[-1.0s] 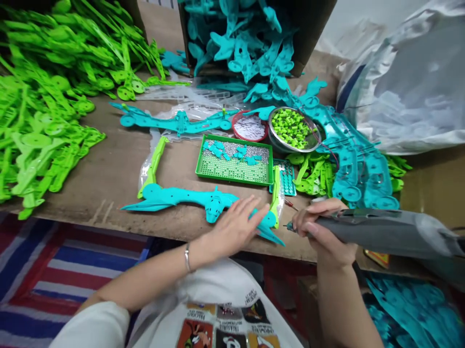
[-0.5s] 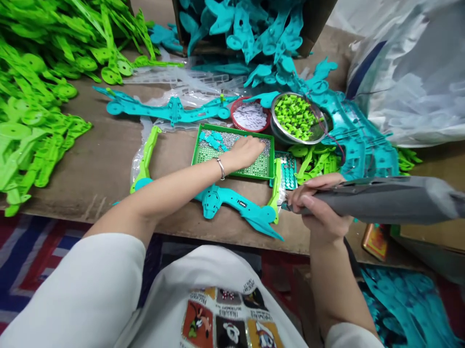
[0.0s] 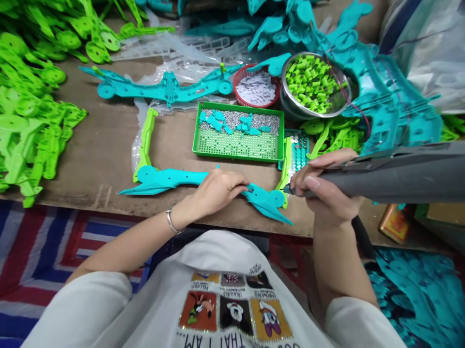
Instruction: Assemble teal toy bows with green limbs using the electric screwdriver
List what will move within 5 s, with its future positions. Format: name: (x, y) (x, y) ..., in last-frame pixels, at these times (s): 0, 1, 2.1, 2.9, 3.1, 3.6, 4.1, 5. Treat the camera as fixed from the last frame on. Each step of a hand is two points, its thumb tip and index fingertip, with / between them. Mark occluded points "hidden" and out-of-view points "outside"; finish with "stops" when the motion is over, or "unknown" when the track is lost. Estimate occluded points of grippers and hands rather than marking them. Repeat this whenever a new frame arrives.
teal toy bow with green limbs: (205, 181) (208, 179) (215, 177) stops
gray electric screwdriver: (385, 179) (382, 161) (336, 119) (334, 124) (331, 123) (366, 154) (350, 139) (332, 122)
left hand: (246, 188)/(249, 187) (249, 189)/(245, 188) (241, 199)/(252, 190) (241, 203)/(252, 191) (242, 201)/(251, 191) stops
right hand: (308, 181)/(318, 165) (303, 164)/(314, 148) (289, 121)/(299, 119) (287, 123)/(298, 121) (285, 123)/(295, 124) (295, 152)/(303, 145) unknown

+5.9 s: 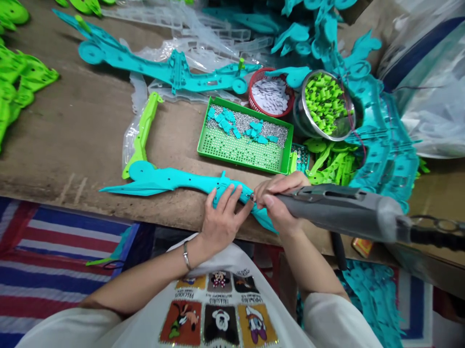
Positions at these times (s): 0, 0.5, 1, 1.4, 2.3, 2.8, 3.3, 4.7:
gray electric screwdriver: (338, 211) (373, 160) (326, 141) (369, 174) (355, 160) (326, 145) (384, 223) (354, 151)
left hand: (242, 209)/(254, 200) (240, 208)/(253, 200) (241, 208)/(253, 200) (241, 209)/(253, 200) (240, 209)/(253, 199) (242, 209)/(253, 200) (255, 217)/(253, 200) (236, 214)/(239, 196)
right hand: (261, 197)/(273, 189) (295, 159)/(303, 148) (273, 143)/(282, 139) (295, 168)/(306, 157) (293, 155)/(299, 148) (277, 140)/(282, 138) (308, 206)/(319, 192) (287, 146)/(298, 136)

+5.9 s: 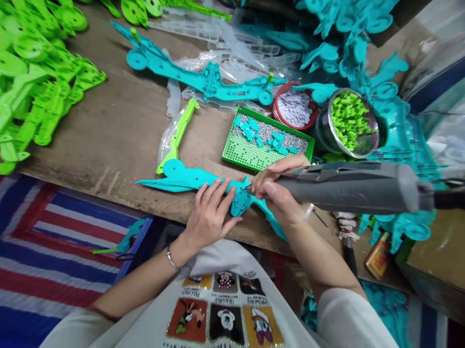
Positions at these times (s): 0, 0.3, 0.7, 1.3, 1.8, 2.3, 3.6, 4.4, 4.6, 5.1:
gray electric screwdriver: (345, 189) (306, 180) (387, 167) (342, 157) (365, 228) hidden (343, 158) (267, 159) (256, 159) (323, 139)
right hand: (263, 184)/(270, 170) (241, 183)/(248, 177) (304, 163)/(312, 152) (291, 153)/(301, 149) (285, 218)/(295, 199) unknown

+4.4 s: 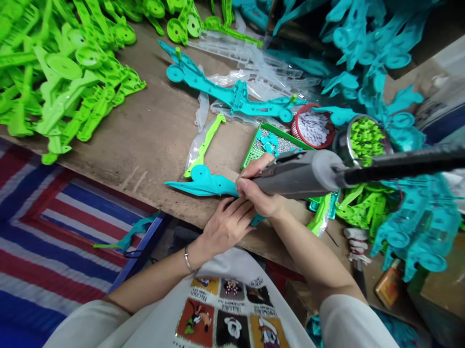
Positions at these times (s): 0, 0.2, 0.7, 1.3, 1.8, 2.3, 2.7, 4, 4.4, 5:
teal toy bow with green limbs: (248, 197) (250, 199) (257, 201) (256, 202) (252, 203) (250, 202) (258, 202) (244, 198) (245, 199) (259, 203)
gray electric screwdriver: (298, 176) (288, 175) (351, 163) (349, 165) (305, 178) (293, 178) (358, 170) (254, 151) (226, 133) (395, 202)
right hand: (237, 178)/(237, 180) (236, 183)/(238, 179) (295, 155)/(306, 150) (297, 156)/(306, 152) (235, 180)/(239, 171) (231, 179)/(236, 168) (304, 159)/(309, 159) (194, 159)/(204, 147) (167, 162)/(183, 159) (348, 202)/(336, 192)

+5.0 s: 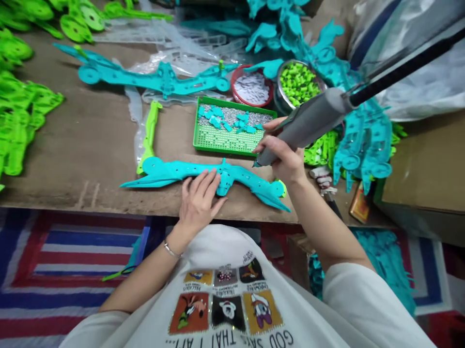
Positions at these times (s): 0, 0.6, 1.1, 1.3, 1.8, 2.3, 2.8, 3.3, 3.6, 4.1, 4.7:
teal toy bow with green limbs: (222, 175) (223, 176) (223, 179) (218, 177) (219, 172) (209, 165) (213, 186) (216, 188) (211, 184) (214, 180) (206, 186)
gray electric screwdriver: (305, 123) (290, 113) stops
left hand: (224, 197)/(223, 177) (271, 205)/(263, 201) (283, 208)/(279, 209) (281, 209)/(277, 209) (265, 219)/(261, 214) (146, 174)/(150, 176) (132, 185)/(157, 183) (139, 191)/(159, 191) (143, 186)/(161, 194) (221, 199)/(222, 189) (230, 189)/(226, 166)
right hand: (266, 136)/(265, 135) (292, 180)/(278, 176) (296, 197)/(282, 191) (290, 211)/(284, 196) (282, 206)/(276, 193) (174, 167)/(160, 144) (130, 169)/(126, 151) (94, 184)/(118, 180) (186, 198)/(180, 200) (260, 100)/(254, 101) (243, 85)/(242, 85)

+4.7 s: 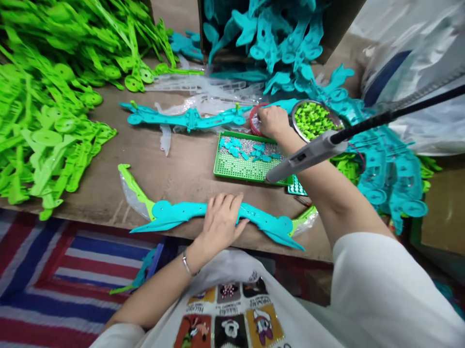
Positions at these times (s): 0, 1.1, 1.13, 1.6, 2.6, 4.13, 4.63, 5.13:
teal toy bow with green limbs: (222, 212) (224, 213) (224, 213) (225, 212) (226, 212) (230, 212) (225, 222) (234, 227)
small white plastic tab: hidden hidden hidden (262, 214) (252, 212) hidden hidden (268, 239)
left hand: (245, 216)/(242, 194) (248, 217)/(247, 189) (248, 217)/(247, 189) (248, 216)/(245, 189) (248, 216)/(247, 188) (156, 211)/(160, 200) (173, 228)/(178, 205) (197, 221)/(195, 218)

